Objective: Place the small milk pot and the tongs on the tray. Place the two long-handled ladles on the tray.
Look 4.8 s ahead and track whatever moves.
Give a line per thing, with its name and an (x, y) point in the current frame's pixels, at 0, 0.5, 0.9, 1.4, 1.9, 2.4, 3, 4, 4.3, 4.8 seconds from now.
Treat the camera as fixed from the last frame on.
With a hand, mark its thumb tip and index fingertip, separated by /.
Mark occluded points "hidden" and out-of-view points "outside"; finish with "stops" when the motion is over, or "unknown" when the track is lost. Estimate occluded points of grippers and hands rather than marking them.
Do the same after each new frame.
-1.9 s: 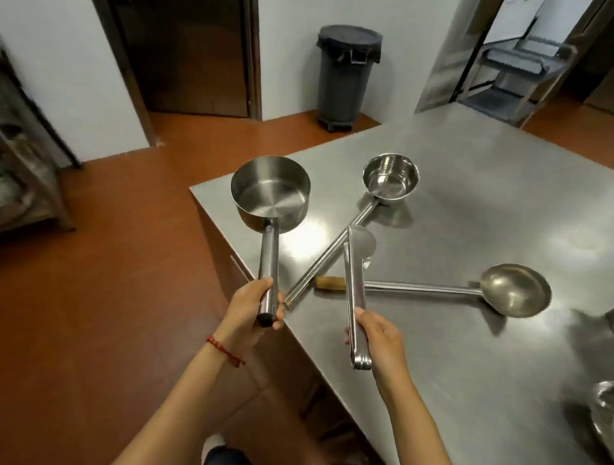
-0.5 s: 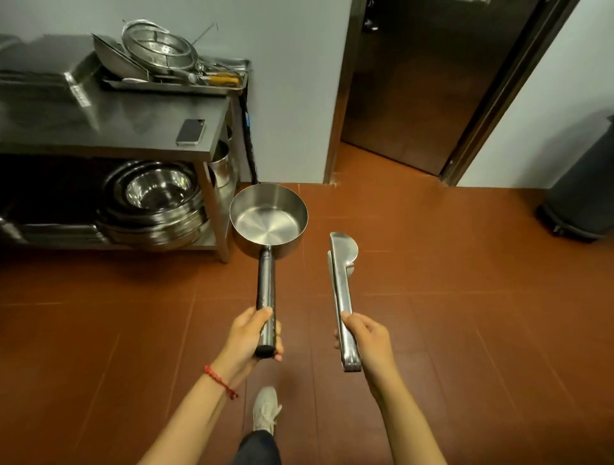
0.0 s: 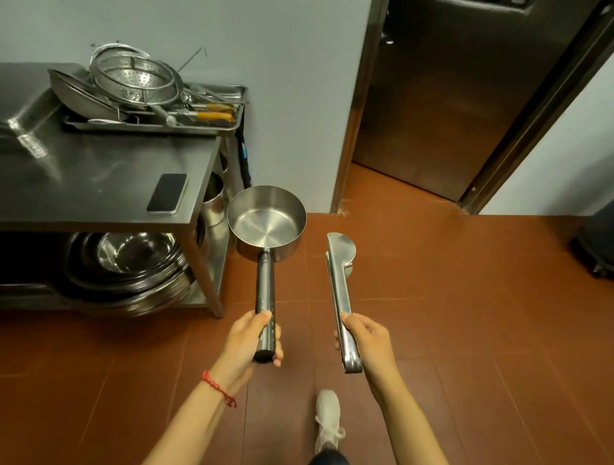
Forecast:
small steel milk pot: (267, 233) (280, 125) (239, 75) (188, 47) (160, 42) (149, 49) (156, 49) hidden hidden hidden
steel tongs: (342, 297) (336, 159) (287, 109) (245, 80) (226, 79) (206, 89) (209, 90) hidden hidden hidden
left hand: (270, 312)/(275, 318) (290, 181)/(294, 184) (253, 122)/(258, 125) (214, 87)/(217, 91) (190, 79)/(195, 84) (173, 77)/(176, 82) (178, 90)/(188, 93) (226, 229)/(209, 247) (260, 333)/(253, 366) outside
right hand: (338, 316)/(336, 331) (336, 169)/(334, 178) (287, 117)/(286, 125) (250, 88)/(251, 94) (229, 82)/(237, 92) (213, 97)/(219, 96) (218, 95)/(218, 99) (203, 191)/(182, 197) (195, 278)/(168, 294) outside

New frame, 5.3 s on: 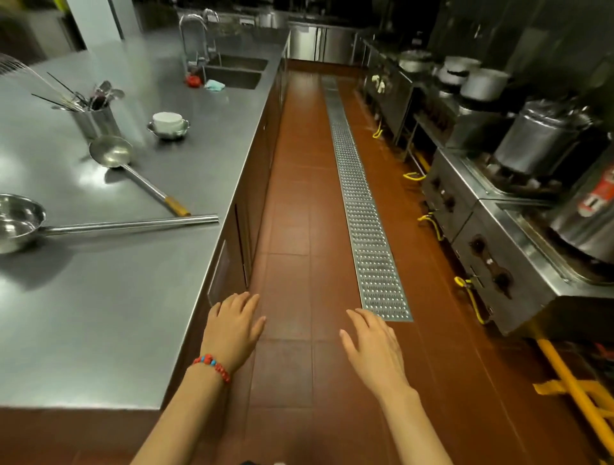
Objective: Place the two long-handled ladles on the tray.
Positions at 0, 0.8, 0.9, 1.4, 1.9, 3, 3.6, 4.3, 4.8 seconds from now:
long all-steel ladle with deep cup: (84, 228) (84, 228) (84, 228) (100, 233) (102, 228) (125, 238) (125, 399) outside hidden
long ladle with wooden grip: (140, 178) (140, 178) (140, 178) (140, 178) (150, 173) (153, 183) (119, 290) outside hidden
left hand: (264, 313)/(257, 288) (196, 214)/(182, 211) (185, 215)/(171, 214) (158, 217)/(157, 227) (162, 214)/(164, 213) (169, 218)/(179, 213) (196, 336)/(204, 322) outside unknown
right hand: (342, 326)/(347, 304) (235, 191)/(231, 185) (218, 191)/(214, 187) (172, 193)/(179, 199) (174, 195)/(187, 192) (194, 179)/(203, 187) (189, 258)/(204, 263) outside unknown

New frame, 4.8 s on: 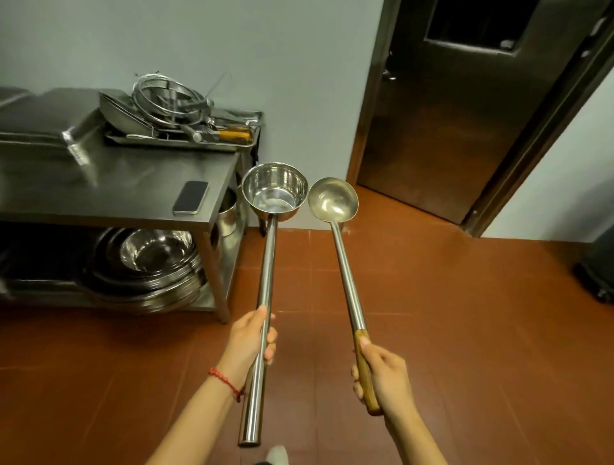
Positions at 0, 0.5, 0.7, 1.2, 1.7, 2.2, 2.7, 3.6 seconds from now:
long all-steel ladle with deep cup: (268, 265) (240, 149) (238, 118) (213, 77) (203, 76) (207, 78) (211, 85) (212, 91)
long ladle with wooden grip: (346, 278) (305, 165) (296, 137) (268, 104) (253, 98) (249, 102) (245, 106) (240, 106)
left hand: (267, 303)/(276, 318) (242, 182)/(251, 190) (238, 150)/(248, 157) (212, 105)/(220, 110) (201, 103)/(210, 107) (208, 110)/(215, 114) (220, 122)/(227, 127) (231, 129)/(237, 132)
right hand: (359, 338)/(356, 360) (316, 200)/(312, 211) (309, 167)/(306, 177) (283, 125)/(287, 135) (267, 116)/(271, 120) (264, 121)/(265, 129) (256, 128)/(258, 138) (246, 131)/(252, 137)

